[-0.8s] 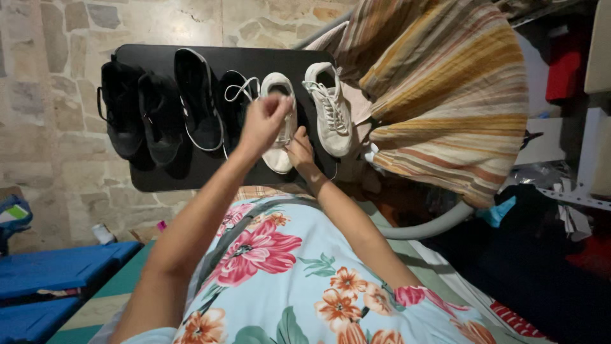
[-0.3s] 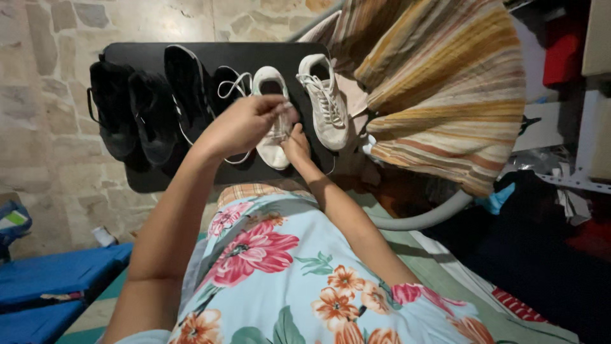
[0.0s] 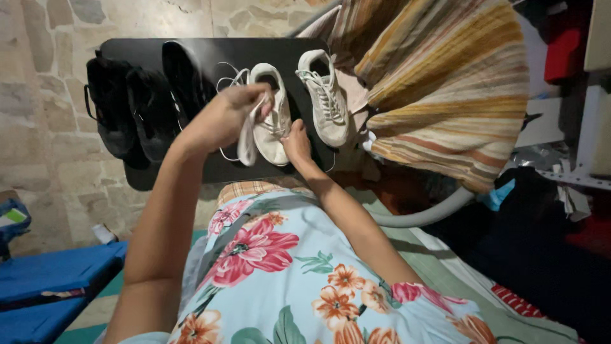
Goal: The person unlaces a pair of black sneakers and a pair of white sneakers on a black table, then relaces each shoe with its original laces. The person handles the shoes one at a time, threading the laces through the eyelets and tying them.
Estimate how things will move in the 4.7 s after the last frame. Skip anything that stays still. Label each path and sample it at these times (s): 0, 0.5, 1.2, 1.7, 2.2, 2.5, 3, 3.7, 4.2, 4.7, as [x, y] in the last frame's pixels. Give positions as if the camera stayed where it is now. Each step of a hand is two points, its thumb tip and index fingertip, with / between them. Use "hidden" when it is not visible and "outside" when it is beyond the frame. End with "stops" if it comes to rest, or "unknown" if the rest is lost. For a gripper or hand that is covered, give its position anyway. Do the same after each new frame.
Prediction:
white sneaker: [272, 115] [269, 116] [281, 120] [282, 122] [272, 137] [272, 137] [272, 118] [273, 118] [281, 128] [283, 129]
white shoelace: [256, 115] [239, 107] [293, 131] [285, 123] [283, 124] [281, 119] [273, 125] [300, 98] [310, 94] [285, 116]
left hand: [268, 103]/[267, 114] [238, 111]/[222, 93] [272, 138]/[272, 110] [287, 132]/[282, 124] [287, 95]/[285, 107] [305, 76]/[305, 90] [279, 138]/[276, 137] [314, 109]/[308, 106] outside/[342, 8] [303, 110]/[296, 54]
right hand: [282, 139]/[295, 126] [274, 133]/[277, 128] [321, 107]/[318, 122] [298, 112]/[296, 126] [304, 109]/[302, 114] [294, 120]/[313, 92] [298, 155]/[298, 148] [272, 154]/[282, 138] [285, 140]/[303, 117] [284, 119]/[283, 128]

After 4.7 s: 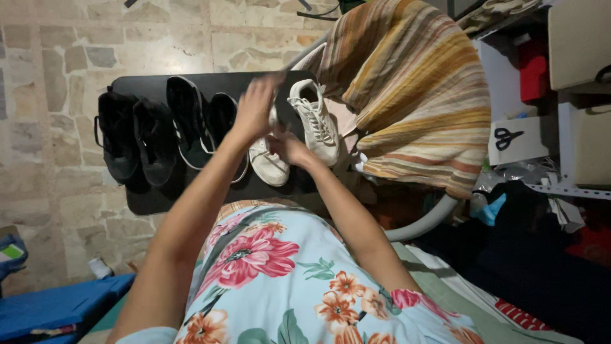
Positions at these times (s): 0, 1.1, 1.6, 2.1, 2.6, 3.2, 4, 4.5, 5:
white sneaker: [267, 145] [271, 137] [276, 133] [269, 128] [272, 134] [272, 134] [272, 134] [262, 137] [260, 133]
white shoelace: [269, 134] [285, 124] [288, 128] [291, 125] [291, 138] [288, 111] [288, 105] [263, 129] [260, 127]
left hand: [286, 127]/[276, 79] [277, 149]/[269, 130] [280, 153]/[256, 135] [297, 168]/[295, 151] [243, 114]/[245, 102] [290, 120]/[303, 126] [290, 113]/[287, 111] [260, 137]/[247, 122] [270, 151]/[262, 130]
right hand: [271, 139]/[271, 148] [296, 95]/[309, 125] [306, 116]/[306, 138] [281, 130]/[293, 157] [303, 141]/[312, 145] [294, 75]/[293, 89] [289, 129]/[288, 106] [263, 138]/[268, 132] [276, 169]/[278, 143]

